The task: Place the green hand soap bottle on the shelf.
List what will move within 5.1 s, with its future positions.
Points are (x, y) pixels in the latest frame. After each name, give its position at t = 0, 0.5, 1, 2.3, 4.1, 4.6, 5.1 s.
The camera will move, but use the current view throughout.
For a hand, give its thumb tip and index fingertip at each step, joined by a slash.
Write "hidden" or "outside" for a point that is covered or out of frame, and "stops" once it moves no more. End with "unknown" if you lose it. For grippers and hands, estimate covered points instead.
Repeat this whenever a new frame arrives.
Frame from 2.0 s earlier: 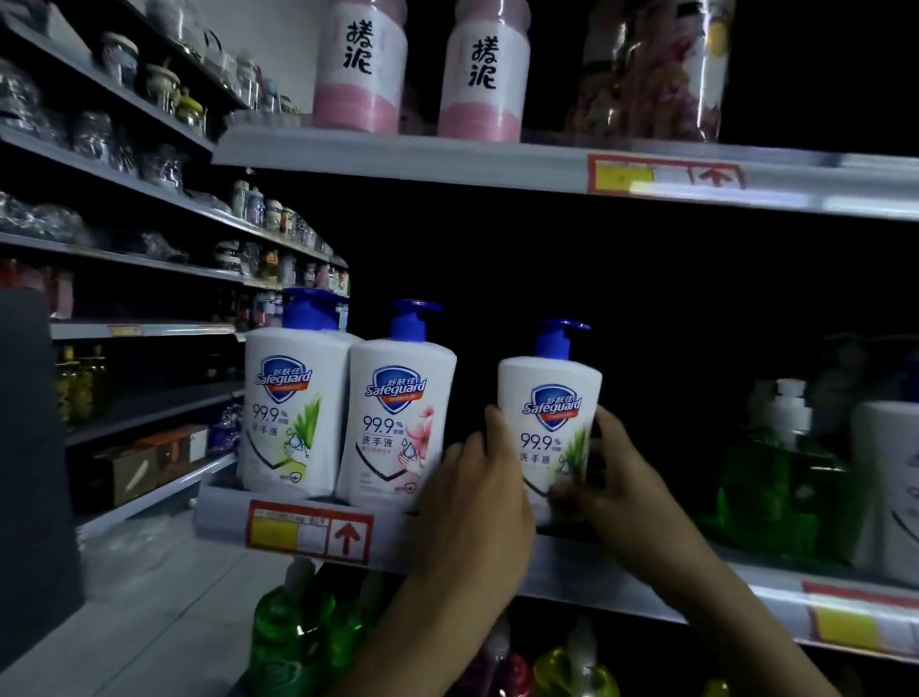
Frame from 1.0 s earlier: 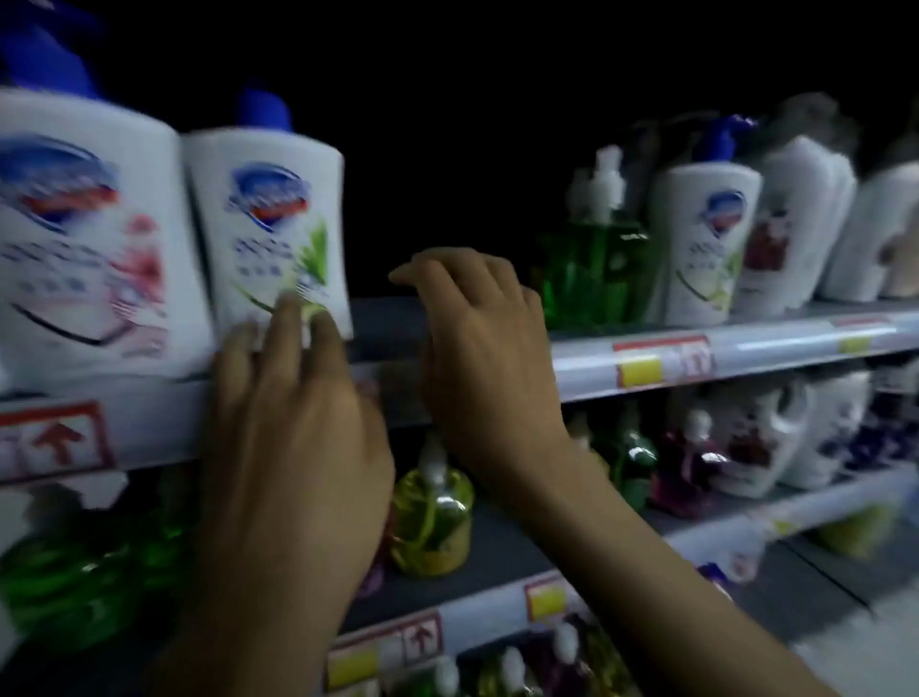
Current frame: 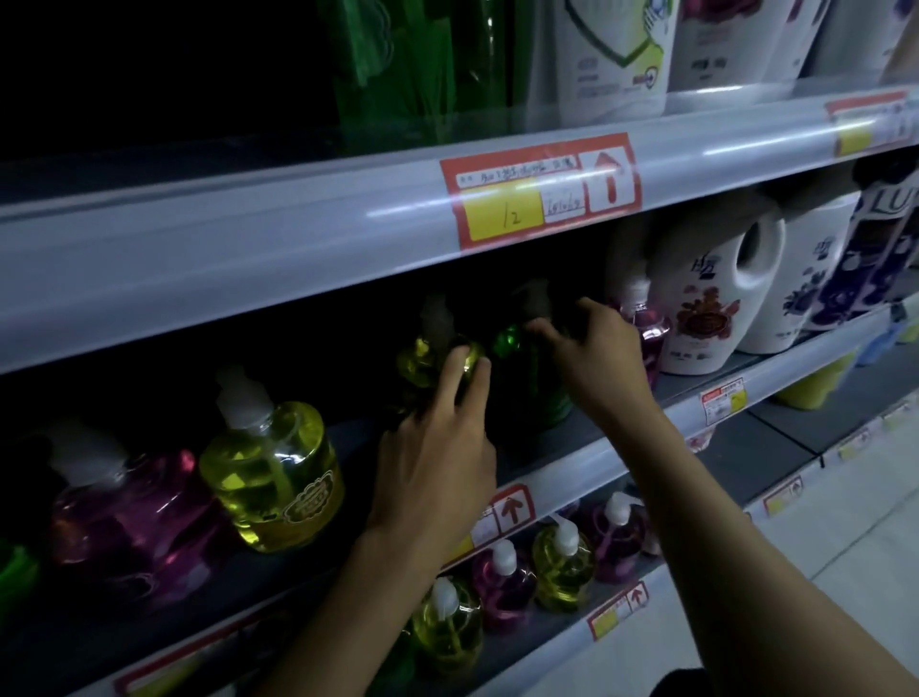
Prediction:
green hand soap pump bottle: (528, 374) (523, 404) (537, 440) outside outside stops
left hand: (490, 422)/(490, 345) (512, 437)/(473, 379) (512, 460)/(471, 373) outside outside outside outside
right hand: (527, 320)/(549, 327) (567, 447)/(543, 357) (579, 461)/(572, 361) outside outside outside outside

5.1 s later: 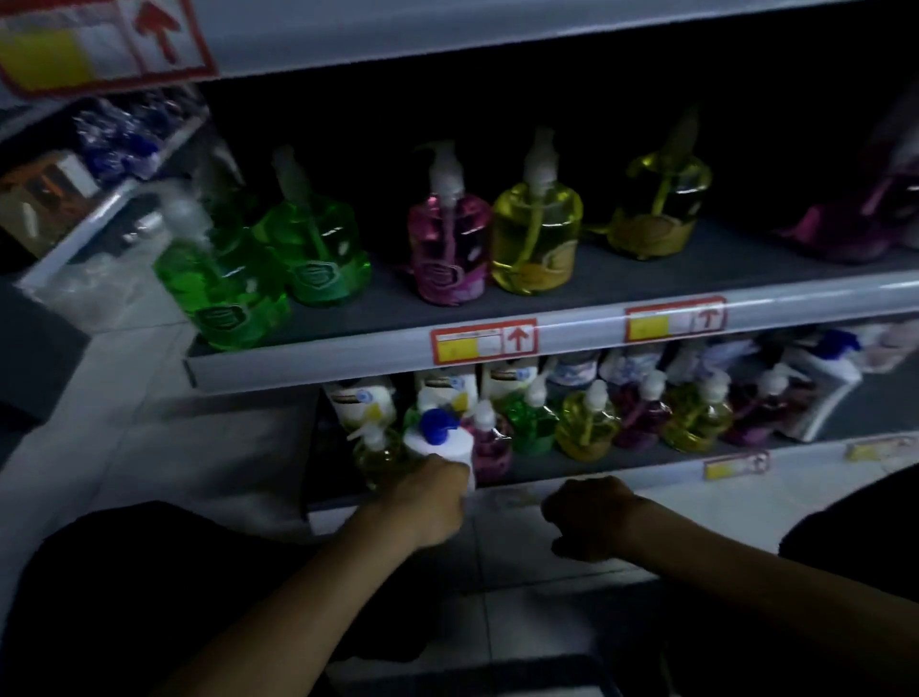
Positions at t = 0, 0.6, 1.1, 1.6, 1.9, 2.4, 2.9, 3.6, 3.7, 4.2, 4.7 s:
green hand soap pump bottle: (530, 423) (530, 423) (530, 423) (533, 422) (533, 401) (594, 441) (390, 332) (312, 268) stops
left hand: (458, 491)/(460, 490) (556, 422)/(553, 398) (514, 448)/(512, 421) (519, 442)/(519, 426) (516, 454)/(516, 421) (614, 510)/(626, 422) (383, 394)/(382, 318) (260, 279)/(185, 225) (256, 278)/(180, 220) (251, 282)/(159, 220) (362, 303)/(330, 236)
right hand: (549, 536)/(552, 508) (684, 447)/(676, 434) (600, 396)/(602, 401) (527, 399)/(542, 376) (532, 400)/(541, 368) (589, 333)/(596, 316) (355, 364)/(374, 238) (263, 288)/(300, 195) (254, 285)/(293, 195) (276, 251)/(303, 212) (310, 201)/(309, 229)

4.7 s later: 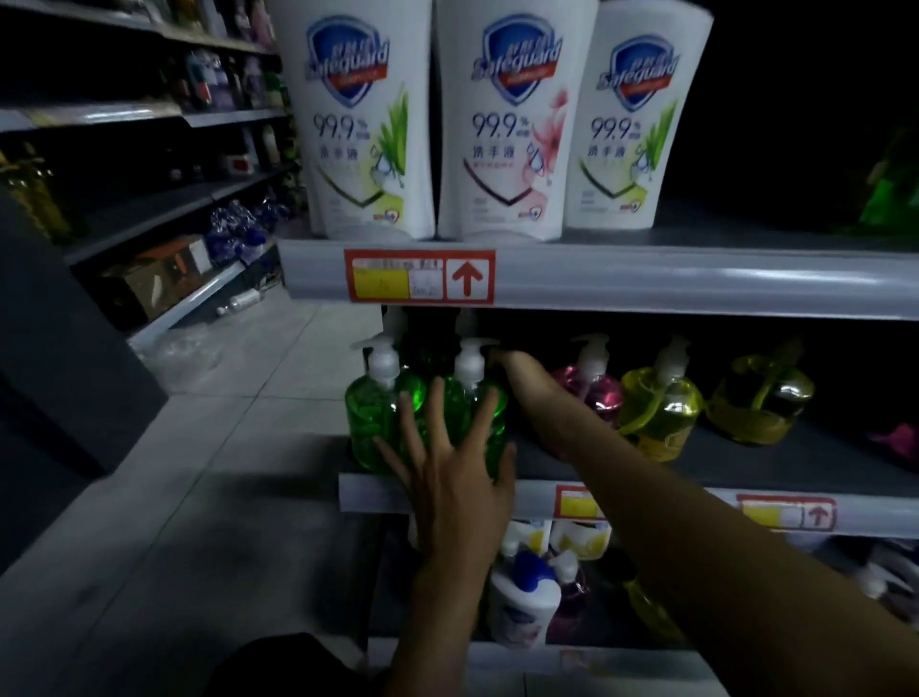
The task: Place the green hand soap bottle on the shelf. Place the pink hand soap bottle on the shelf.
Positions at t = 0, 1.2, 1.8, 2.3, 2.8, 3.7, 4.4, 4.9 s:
green hand soap pump bottle: (890, 194) (917, 192) outside (663, 452) (562, 424) (547, 413) stops
yellow hand soap pump bottle: (658, 411) (658, 411) (658, 411) (658, 411) (658, 411) (651, 410) (752, 433) (785, 432)
pink hand soap pump bottle: (589, 395) (589, 395) (589, 395) (589, 395) (589, 395) (589, 395) (595, 368) (610, 390)
left hand: (510, 455)/(496, 395) (862, 192)/(864, 129) outside (650, 477)/(634, 421) (558, 454)/(519, 397) (573, 460)/(585, 415) (657, 406)/(647, 360) (676, 415)/(667, 377)
right hand: (476, 360)/(468, 380) outside outside (646, 504)/(719, 401) (571, 462)/(592, 388) (653, 400)/(678, 368) (748, 426)/(776, 382) (783, 429)/(814, 393)

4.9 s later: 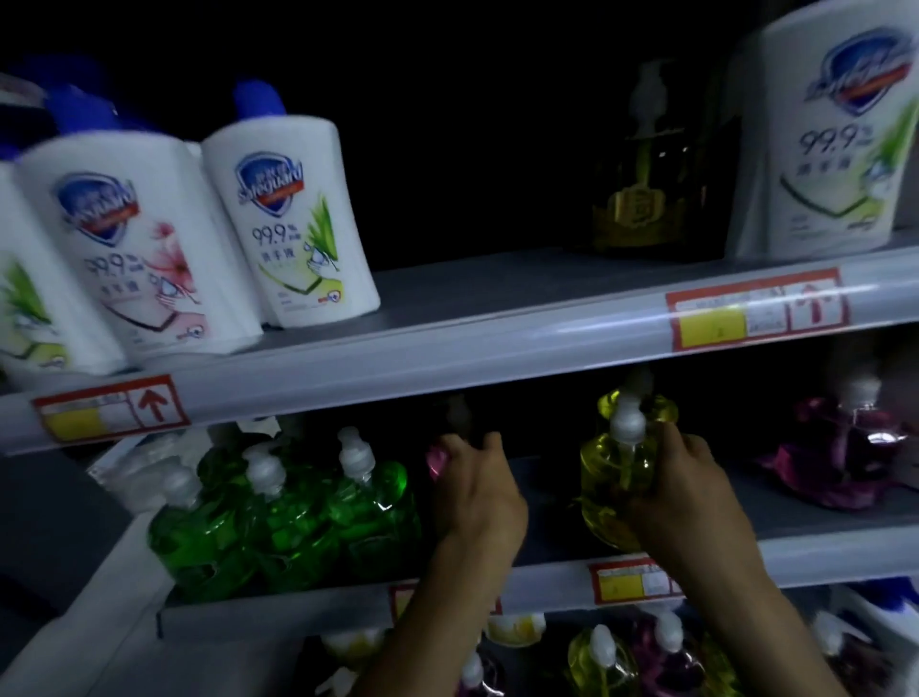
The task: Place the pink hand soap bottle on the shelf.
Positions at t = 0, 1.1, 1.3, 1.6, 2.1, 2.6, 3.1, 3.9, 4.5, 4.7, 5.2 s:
pink hand soap pump bottle: (452, 463) hidden hidden hidden (486, 481) stops
white Safeguard bottle with green leaf label: (833, 129) (478, 151) (397, 156) (318, 212) (289, 225) (312, 227) hidden hidden (285, 234) stops
white Safeguard bottle with pink flower label: outside outside outside outside outside outside outside outside outside (335, 428) (462, 157)

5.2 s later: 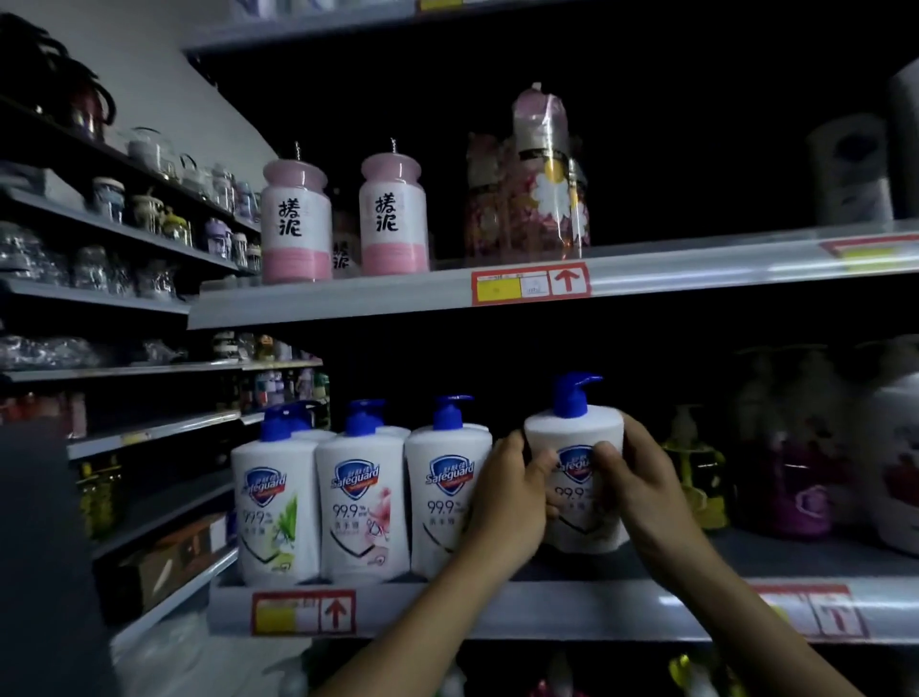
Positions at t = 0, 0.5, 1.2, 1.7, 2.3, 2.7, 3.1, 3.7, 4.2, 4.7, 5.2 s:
white Safeguard bottle with pink flower label: (577, 477) (567, 486) (529, 470) (513, 429) stops
white Safeguard bottle with pink flower label: outside outside outside outside outside outside outside outside (641, 555) (554, 494) (548, 493)
left hand: (550, 446)/(552, 440) (542, 521)/(537, 475) (527, 540)/(524, 498) outside outside outside outside outside (617, 513)/(611, 453) (535, 474)/(502, 422) (535, 542)/(514, 472)
right hand: (597, 447)/(584, 415) (588, 536)/(581, 473) (554, 527)/(566, 476) outside outside outside outside outside (667, 531)/(655, 482) (574, 466)/(562, 432) (556, 505)/(555, 465)

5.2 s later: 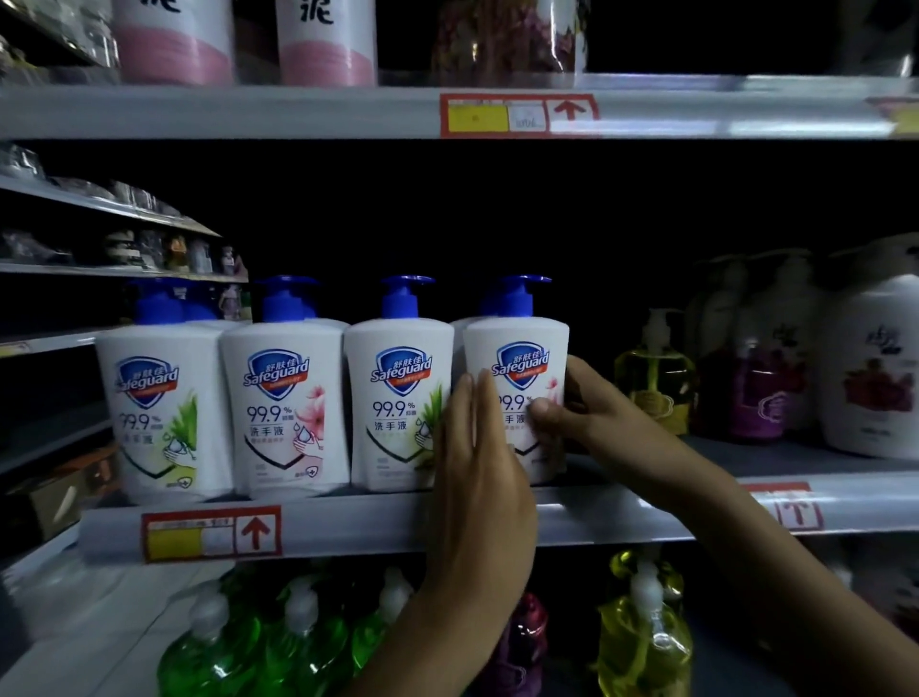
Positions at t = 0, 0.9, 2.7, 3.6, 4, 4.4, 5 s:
yellow hand soap pump bottle: (645, 645) (645, 645) (809, 510) (619, 395) (625, 389) (613, 391) (602, 386)
yellow hand soap pump bottle: (655, 388) (655, 388) (655, 388) (655, 388) (655, 388) (657, 389) (694, 385)
left hand: (502, 447)/(482, 368) (538, 510)/(534, 430) (728, 528)/(749, 417) (618, 428)/(605, 348) (608, 428)/(625, 353) (585, 423)/(616, 335) (678, 397)/(688, 355)
right hand: (527, 408)/(525, 365) (591, 419)/(581, 382) (794, 587)/(846, 474) (625, 429)/(633, 415) (705, 375)/(692, 318) (647, 394)/(629, 343) (795, 354)/(774, 319)

